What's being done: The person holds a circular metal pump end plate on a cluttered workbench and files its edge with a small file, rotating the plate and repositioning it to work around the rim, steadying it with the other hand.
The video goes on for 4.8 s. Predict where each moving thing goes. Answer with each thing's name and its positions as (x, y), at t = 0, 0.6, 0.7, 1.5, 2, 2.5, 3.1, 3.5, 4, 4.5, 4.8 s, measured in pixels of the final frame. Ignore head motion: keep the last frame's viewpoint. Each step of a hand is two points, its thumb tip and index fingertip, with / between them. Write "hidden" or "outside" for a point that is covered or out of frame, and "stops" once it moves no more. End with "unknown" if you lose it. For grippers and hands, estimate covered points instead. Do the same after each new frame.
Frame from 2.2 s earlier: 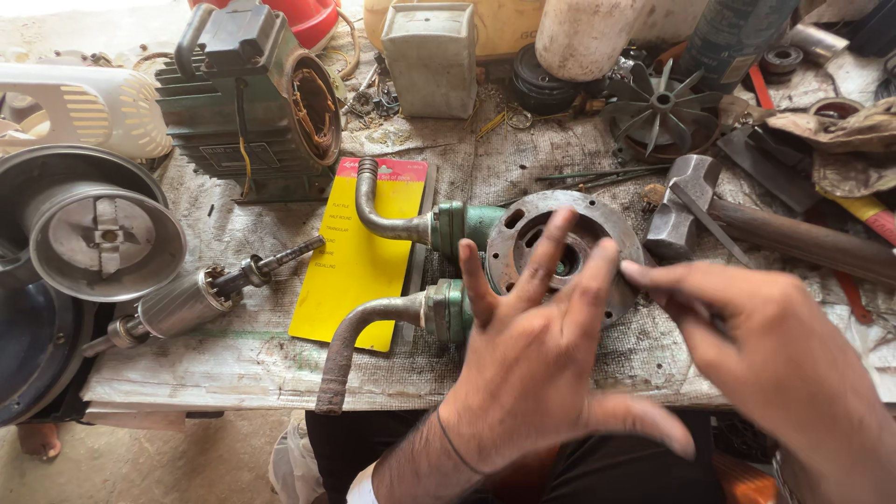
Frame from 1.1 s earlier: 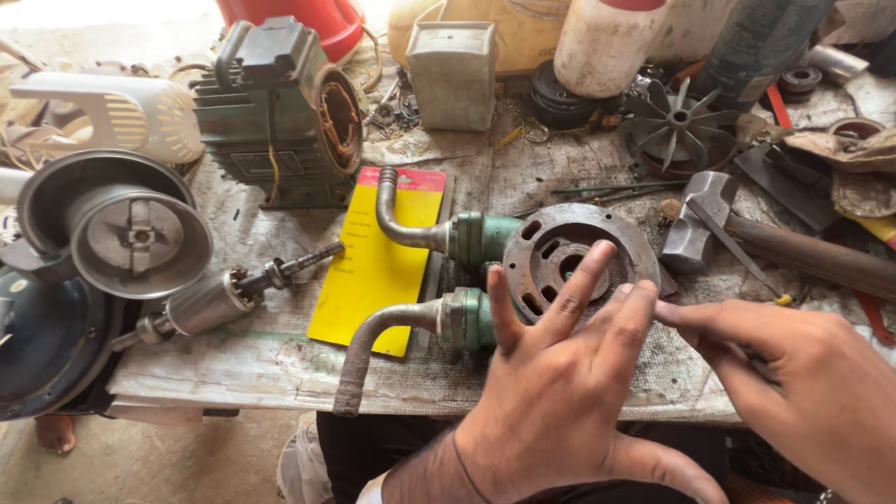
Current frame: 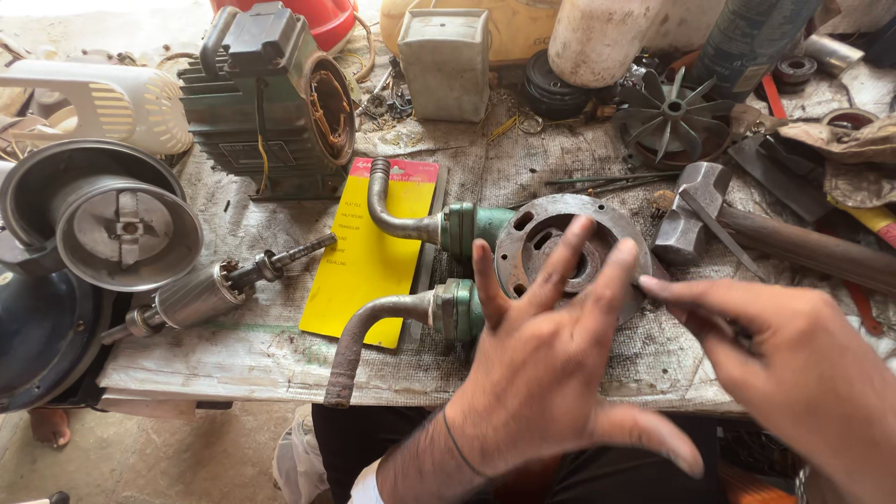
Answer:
small flat metal file with dark handle: (700, 315) (700, 315) (703, 326) (687, 297) (694, 319) (696, 313) (689, 302) (689, 309) (691, 301) (689, 300) (682, 297)
left hand: (687, 464)/(614, 236) (689, 464)/(617, 245) (687, 470)/(617, 246) (683, 443)/(603, 233) (684, 451)/(601, 242) (705, 458)/(609, 243) (683, 357)/(615, 228) (637, 320)/(615, 249) (672, 362)/(611, 255) (684, 376)/(606, 266) (642, 335)/(568, 251)
right hand: (690, 329)/(659, 283) (692, 327)/(659, 282) (687, 327)/(658, 285) (681, 307)/(656, 270) (685, 318)/(649, 275) (690, 318)/(656, 277) (677, 305)/(652, 266) (669, 308)/(645, 273) (676, 304)/(653, 269) (672, 300)/(651, 264) (670, 303)/(656, 273)

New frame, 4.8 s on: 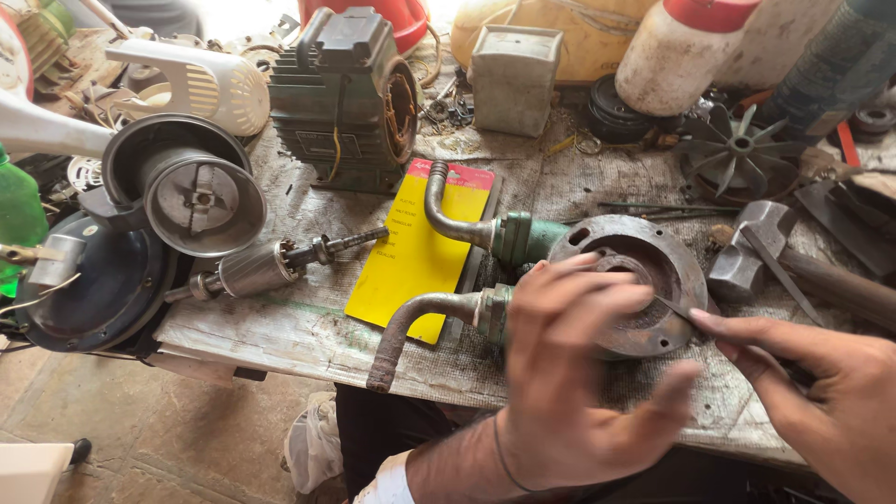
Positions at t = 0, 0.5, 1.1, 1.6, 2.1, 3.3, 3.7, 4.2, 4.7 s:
small flat metal file with dark handle: (735, 342) (748, 336) (743, 336) (747, 358) (736, 344) (744, 342) (756, 344) (779, 361) (773, 375)
left hand: (708, 374)/(639, 279) (717, 405)/(689, 301) (722, 409)/(655, 300) (740, 468)/(653, 303) (757, 466)/(655, 292) (759, 479)/(668, 282) (757, 482)/(669, 294) (790, 502)/(698, 317) outside/(691, 324)
right hand: (721, 346)/(708, 313) (734, 342)/(718, 304) (726, 344)/(705, 304) (733, 357)/(699, 308) (731, 361)/(704, 309) (730, 351)/(703, 305) (749, 358)/(718, 314) (769, 380)/(735, 334) (766, 389)/(731, 334)

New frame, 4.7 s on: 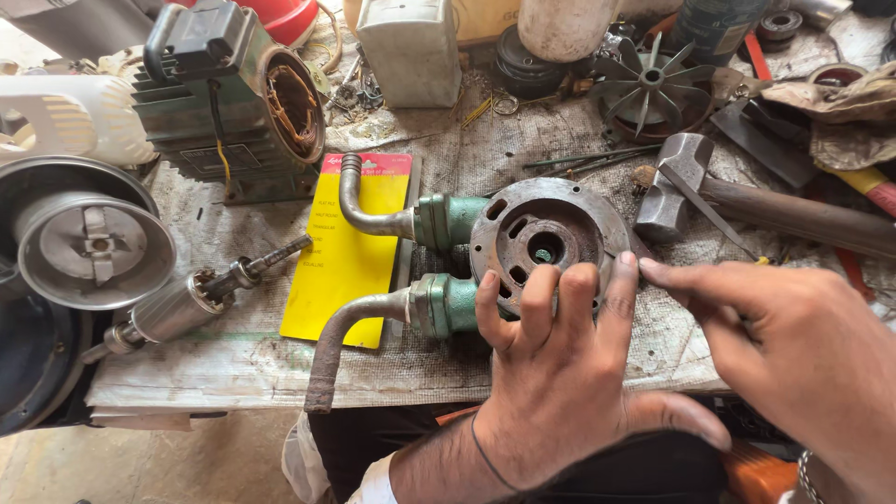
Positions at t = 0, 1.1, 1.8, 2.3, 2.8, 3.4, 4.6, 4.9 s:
small flat metal file with dark handle: (697, 301) (688, 303) (688, 308) (685, 317) (690, 321) (693, 307) (692, 316) (696, 316)
left hand: (725, 446)/(608, 268) (722, 469)/(602, 261) (725, 478)/(601, 265) (716, 480)/(600, 271) (716, 476)/(602, 267) (723, 482)/(604, 265) (706, 470)/(606, 266) (715, 479)/(611, 263)

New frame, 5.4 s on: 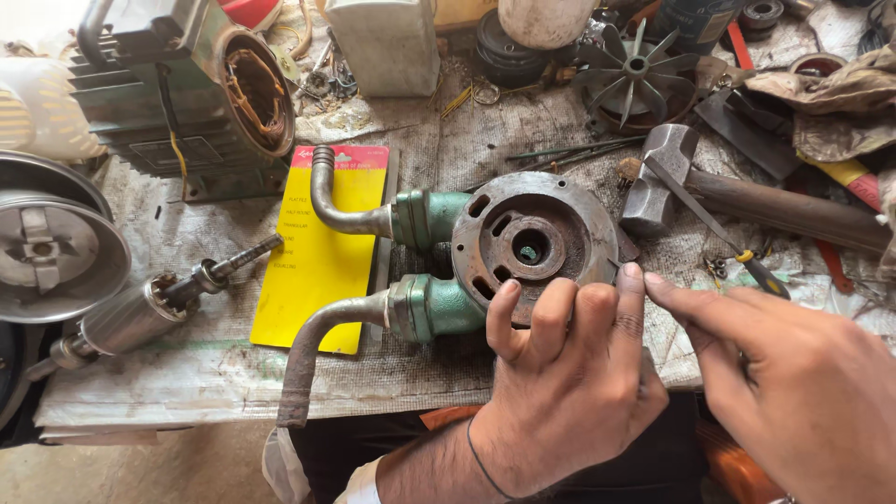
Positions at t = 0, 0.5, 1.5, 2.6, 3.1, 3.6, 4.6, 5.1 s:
small flat metal file with dark handle: (696, 322) (691, 325) (692, 302) (691, 299) (687, 301) (683, 314) (685, 305) (683, 304)
left hand: (638, 354)/(621, 267) (634, 350)/(618, 273) (637, 344)/(618, 268) (667, 344)/(620, 262) (666, 338)/(615, 261) (655, 334)/(615, 254) (663, 334)/(619, 252) (665, 334)/(619, 250)
right hand: (694, 323)/(656, 271) (694, 331)/(652, 274) (692, 326)/(658, 278) (691, 311)/(661, 263) (689, 320)/(655, 264) (679, 318)/(653, 266) (681, 320)/(660, 269) (682, 308)/(658, 261)

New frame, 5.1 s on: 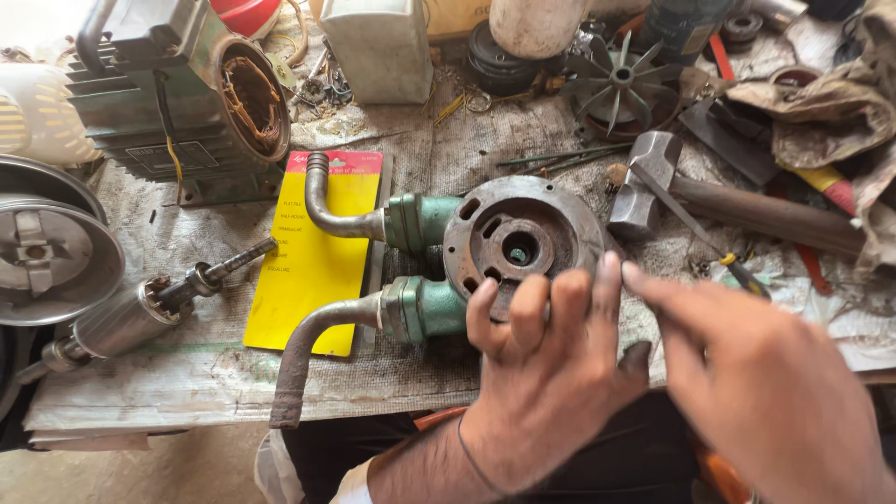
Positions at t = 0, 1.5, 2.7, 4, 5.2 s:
small flat metal file with dark handle: (666, 312) (643, 286) stops
left hand: (649, 340)/(605, 260) (545, 339)/(391, 188) (539, 333)/(387, 188) stops
right hand: (667, 316)/(644, 270) (659, 312)/(620, 260) (657, 306)/(625, 255) (646, 296)/(612, 253) (645, 284)/(609, 241)

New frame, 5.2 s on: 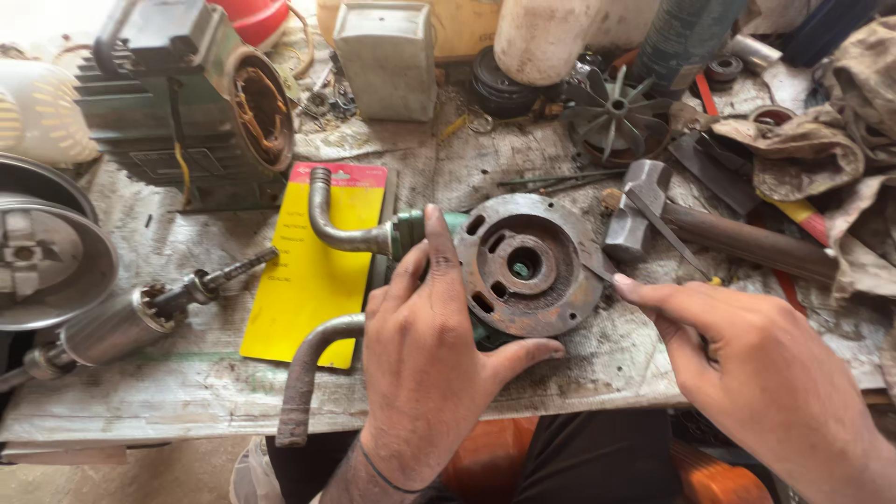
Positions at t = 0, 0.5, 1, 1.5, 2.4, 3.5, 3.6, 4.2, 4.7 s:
small flat metal file with dark handle: (655, 311) (657, 306) (667, 243) (673, 236) (645, 290) (648, 265) (653, 249) (643, 285) (640, 294)
left hand: (552, 358)/(421, 211) (549, 358)/(421, 214) (546, 347)/(424, 206) (551, 338)/(438, 197) (547, 338)/(434, 200) (538, 340)/(430, 201) stops
right hand: (656, 315)/(621, 272) (653, 316)/(619, 268) (665, 273)/(673, 236) (685, 284)/(706, 251) (671, 309)/(647, 283) (662, 268)/(630, 241) (674, 264)/(646, 236) (675, 308)/(630, 279) (690, 328)/(629, 285)

